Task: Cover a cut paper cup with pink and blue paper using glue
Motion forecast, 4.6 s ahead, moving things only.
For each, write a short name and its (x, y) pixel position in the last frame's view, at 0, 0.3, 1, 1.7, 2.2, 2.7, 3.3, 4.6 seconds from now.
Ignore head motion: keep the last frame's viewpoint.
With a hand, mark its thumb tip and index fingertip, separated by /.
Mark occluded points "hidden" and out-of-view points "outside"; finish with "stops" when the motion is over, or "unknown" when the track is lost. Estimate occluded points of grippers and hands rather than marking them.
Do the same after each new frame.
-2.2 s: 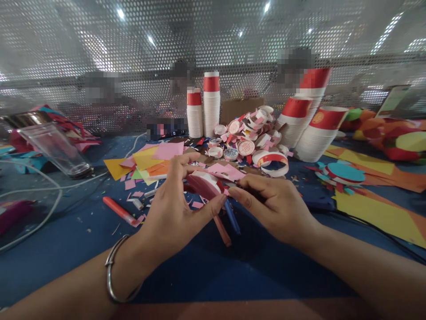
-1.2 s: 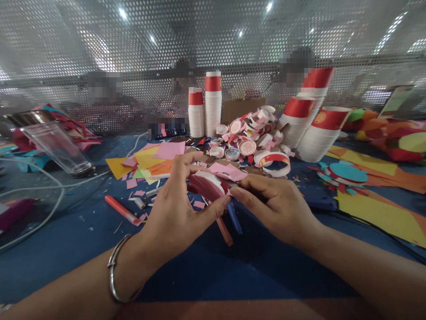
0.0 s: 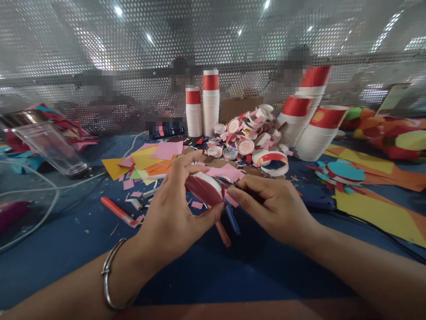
cut red and white paper cup ring: (204, 188) (198, 180) (184, 175) (182, 176) (187, 178) (201, 196) (206, 200) (211, 204)
pink paper circle: (208, 181) (202, 175) (183, 167) (184, 170) (189, 174) (208, 189) (215, 190) (220, 192)
pink paper offcut: (230, 196) (227, 195) (218, 191) (218, 191) (218, 191) hidden hidden hidden
dark thread snips: (230, 185) (231, 176) (234, 189) (233, 231) (232, 241) (232, 252) stops
left hand: (222, 202)/(211, 166) (215, 194)/(204, 161) (187, 172)/(185, 145) (195, 185)/(183, 145) (200, 188)/(188, 151) (212, 214)/(208, 171) (211, 209)/(216, 165) (215, 218)/(222, 168)
right hand: (229, 191)/(247, 209) (231, 184)/(246, 200) (224, 194)/(236, 202) (228, 240)/(233, 236) (225, 261)/(225, 243) (217, 212)/(221, 209) (226, 205)/(226, 213) (228, 205)/(230, 218)

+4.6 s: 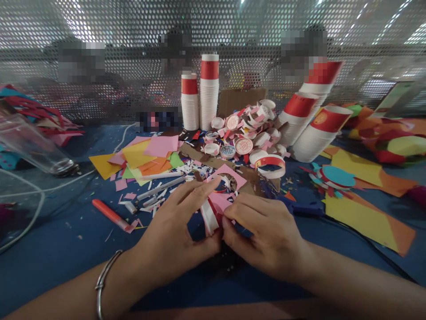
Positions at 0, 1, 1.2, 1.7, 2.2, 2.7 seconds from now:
cut red and white paper cup ring: (209, 216) (211, 216) (213, 217) (213, 215) (212, 215) (202, 201)
pink paper circle: (218, 204) (221, 205) (222, 206) (223, 203) (222, 211) (215, 195)
left hand: (212, 228)/(221, 179) (208, 215)/(229, 188) (208, 214)/(229, 189) (211, 218)/(226, 184) (216, 231)/(229, 185) (223, 215)/(214, 176)
right hand: (226, 220)/(228, 232) (225, 220)/(228, 229) (228, 220)/(230, 230) (230, 214)/(231, 224) (233, 210)/(236, 218) (225, 217)/(229, 217)

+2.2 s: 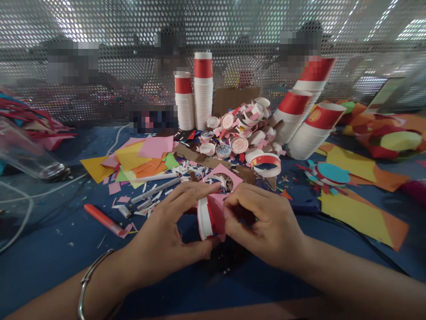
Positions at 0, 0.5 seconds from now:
cut red and white paper cup ring: (206, 218) (196, 204)
pink paper circle: (217, 213) (209, 198)
left hand: (212, 234)/(223, 186) (217, 218)/(208, 178)
right hand: (228, 212)/(230, 220) (219, 220)/(224, 220)

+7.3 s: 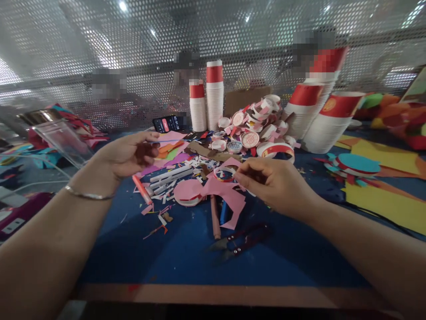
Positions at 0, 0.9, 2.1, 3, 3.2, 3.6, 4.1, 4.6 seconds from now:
dark thread snips: (240, 244) (243, 246) (248, 188) (239, 164) (240, 163) (243, 160) (242, 162) (242, 164)
blue paper sheet: (154, 144) (200, 147) (188, 149) (188, 149) (193, 150) (205, 157) stops
left hand: (160, 134)/(155, 134) (203, 168)/(202, 164) (200, 163)/(199, 161) (203, 164)/(200, 166) (209, 168)/(208, 171) (220, 176)/(216, 180) (222, 176)/(221, 178) (222, 176)/(223, 174)
right hand: (237, 177)/(238, 183) (254, 242)/(251, 241) (241, 203)/(243, 201) (240, 163)/(243, 179) stops

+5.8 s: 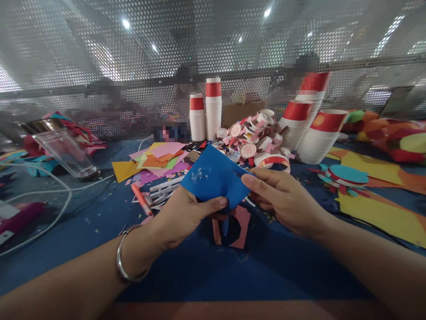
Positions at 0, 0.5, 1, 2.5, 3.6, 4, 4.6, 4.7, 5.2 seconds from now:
dark thread snips: (243, 176) (243, 175) (250, 176) (238, 183) (236, 184) (235, 185) (233, 188) (233, 188) (232, 191)
blue paper sheet: (215, 179) (218, 180) (228, 189) (234, 210) (239, 222) (242, 226) (255, 239) (255, 239) (255, 243)
left hand: (241, 200)/(231, 192) (240, 202)/(233, 191) (227, 184)/(222, 193) (234, 202)/(226, 213) (230, 190)/(231, 206) (231, 192)/(232, 205) (240, 201)/(233, 226) (240, 201)/(233, 229) (238, 201)/(233, 236)
right hand: (240, 175)/(256, 194) (242, 173)/(254, 192) (239, 177)/(239, 193) (235, 186)/(244, 204) (235, 186)/(239, 200) (236, 188)/(238, 202) (234, 192)/(236, 204) (234, 192)/(238, 205) (234, 187)/(246, 207)

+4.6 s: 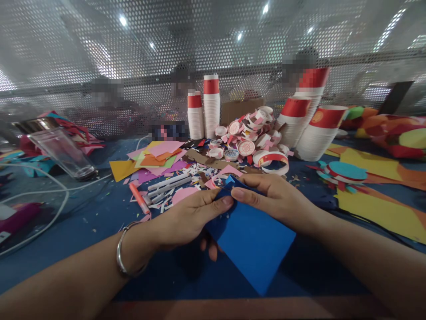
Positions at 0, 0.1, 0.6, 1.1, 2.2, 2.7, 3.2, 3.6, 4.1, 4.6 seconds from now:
dark thread snips: (231, 186) (230, 186) (229, 189) (240, 175) (247, 168) (255, 159) (241, 168) (235, 168) (230, 178) (230, 180)
blue paper sheet: (251, 237) (252, 238) (252, 241) (143, 179) (148, 186) stops
narrow blue paper strip: hidden hidden (236, 183) (228, 190) (227, 178) (226, 180) (214, 207) (215, 206) (227, 190) (218, 176)
left hand: (237, 199)/(231, 224) (237, 200)/(231, 228) (235, 199)/(231, 234) (147, 162)/(145, 159) (214, 183)/(208, 188) (211, 188)/(207, 189) (230, 201)/(224, 206) (230, 195)/(212, 197) (229, 183)/(218, 182) (231, 183)/(218, 186)
right hand: (231, 190)/(234, 202) (231, 190)/(235, 203) (231, 185)/(244, 205) (238, 171)/(245, 188) (237, 170)/(244, 176) (241, 164)/(250, 174) (231, 183)/(239, 189) (239, 169)/(242, 192) (230, 180)/(239, 196) (226, 187)/(235, 202)

